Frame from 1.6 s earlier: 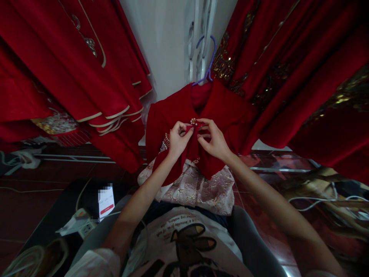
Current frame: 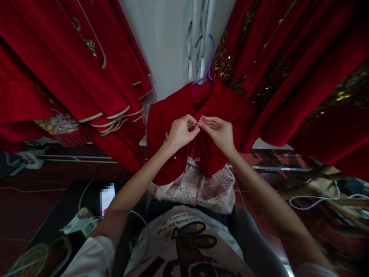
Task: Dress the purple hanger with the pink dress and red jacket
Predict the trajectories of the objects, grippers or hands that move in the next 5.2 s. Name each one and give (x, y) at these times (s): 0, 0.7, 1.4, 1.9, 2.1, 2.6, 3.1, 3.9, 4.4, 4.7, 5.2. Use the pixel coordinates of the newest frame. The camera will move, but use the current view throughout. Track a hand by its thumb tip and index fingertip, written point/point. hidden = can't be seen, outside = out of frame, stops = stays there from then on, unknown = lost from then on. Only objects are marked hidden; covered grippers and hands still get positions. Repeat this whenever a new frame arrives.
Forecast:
left hand: (197, 127)/(196, 125) (188, 127)/(190, 128) (175, 137)/(171, 135) (170, 131)/(173, 134) (175, 134)/(175, 133) (176, 138)/(176, 133) (173, 140)/(171, 136) (184, 162)/(182, 158) (183, 160)/(181, 157) stops
right hand: (199, 126)/(201, 118) (206, 145)/(207, 126) (188, 151)/(191, 142) (178, 139)/(179, 136) (178, 137)/(179, 136) (180, 135)/(180, 135) (185, 136)/(183, 136) (193, 163)/(196, 156) (188, 160)/(186, 156) (185, 157)/(186, 155) (185, 157)/(185, 156)

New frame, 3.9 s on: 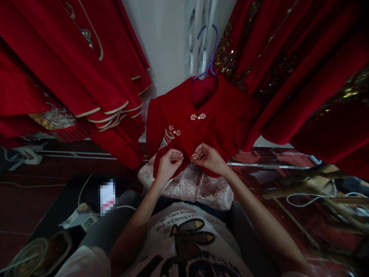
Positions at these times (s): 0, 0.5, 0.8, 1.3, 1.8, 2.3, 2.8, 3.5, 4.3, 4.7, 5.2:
red jacket with pearl clasps: (197, 128) (197, 128) (197, 127) (197, 127) (196, 128) (196, 128) (196, 128) (198, 127) (201, 129) (200, 130) (206, 98)
left hand: (183, 159)/(181, 155) (182, 157)/(180, 154) (181, 158)/(180, 154) (180, 158)/(180, 154) (178, 156)/(177, 154) (183, 156)/(180, 156) (175, 143)/(174, 137) (178, 133)/(180, 133) (200, 120)/(202, 120) (194, 117)/(188, 120) (167, 102)/(164, 106)
right hand: (192, 160)/(196, 153) (187, 157)/(186, 153) (184, 154)/(185, 152) (185, 153)/(184, 153) (199, 145)/(198, 145) (185, 156)/(188, 154) (189, 158)/(191, 156) (193, 158)/(194, 156) (207, 141)/(206, 139) (199, 106)/(207, 98) (232, 97)/(246, 91)

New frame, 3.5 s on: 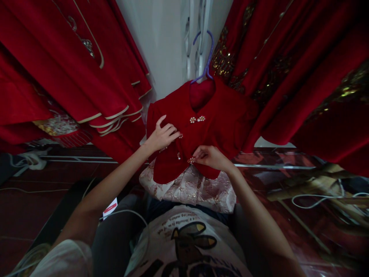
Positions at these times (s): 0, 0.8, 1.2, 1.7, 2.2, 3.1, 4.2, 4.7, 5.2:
pink brocade dress: (190, 189) (190, 189) (190, 189) (190, 189) (192, 165) (192, 164) (192, 169) stops
red jacket with pearl clasps: (197, 129) (199, 132) (198, 133) (203, 101) (203, 106) (159, 148) (159, 148) (159, 148) hidden
left hand: (177, 136)/(179, 136) (199, 123)/(201, 122) (193, 120)/(187, 123) (166, 105)/(164, 110) (162, 103)/(161, 109) (149, 109)/(152, 110) (179, 127)/(179, 128) (174, 127)/(174, 129) (191, 130)/(191, 132)
right hand: (193, 161)/(195, 158) (207, 143)/(206, 142) (197, 109)/(205, 101) (230, 99)/(244, 92) (238, 89)/(252, 97) (272, 112)/(273, 100) (261, 134)/(259, 129) (266, 133)/(261, 126) (252, 92)/(246, 84)

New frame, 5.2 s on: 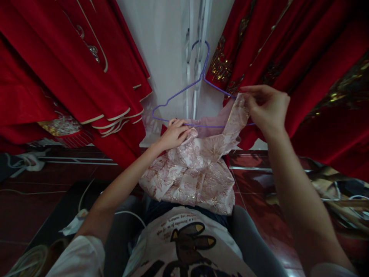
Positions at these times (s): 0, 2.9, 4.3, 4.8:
right hand: (247, 97)/(242, 89) (237, 101)/(233, 107) (197, 107)/(201, 106) (199, 114)/(201, 113)

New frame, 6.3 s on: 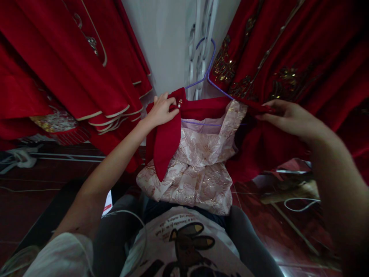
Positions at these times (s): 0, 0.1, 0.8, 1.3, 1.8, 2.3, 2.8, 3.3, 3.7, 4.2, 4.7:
red jacket with pearl clasps: (199, 110) (199, 109) (197, 125) (199, 128) (199, 130) (200, 130) (201, 129) (200, 130) stops
left hand: (178, 111)/(176, 108) (177, 109)/(176, 107) (193, 135)/(190, 135) (194, 132)/(195, 129) (200, 130)/(197, 131) (200, 130)/(199, 130) (201, 130)/(200, 130) (201, 129)/(202, 128) (177, 136)/(176, 133) (176, 139)/(172, 136) (177, 136)/(177, 135)
right hand: (257, 116)/(259, 112) (250, 108)/(253, 110) (198, 133)/(204, 131) (203, 130)/(206, 123) (204, 128)/(203, 126) (203, 129)/(203, 124) (204, 129)/(204, 123) (198, 139)/(207, 120) (226, 143)/(230, 137) (186, 153)/(192, 144) (178, 139)/(180, 134)

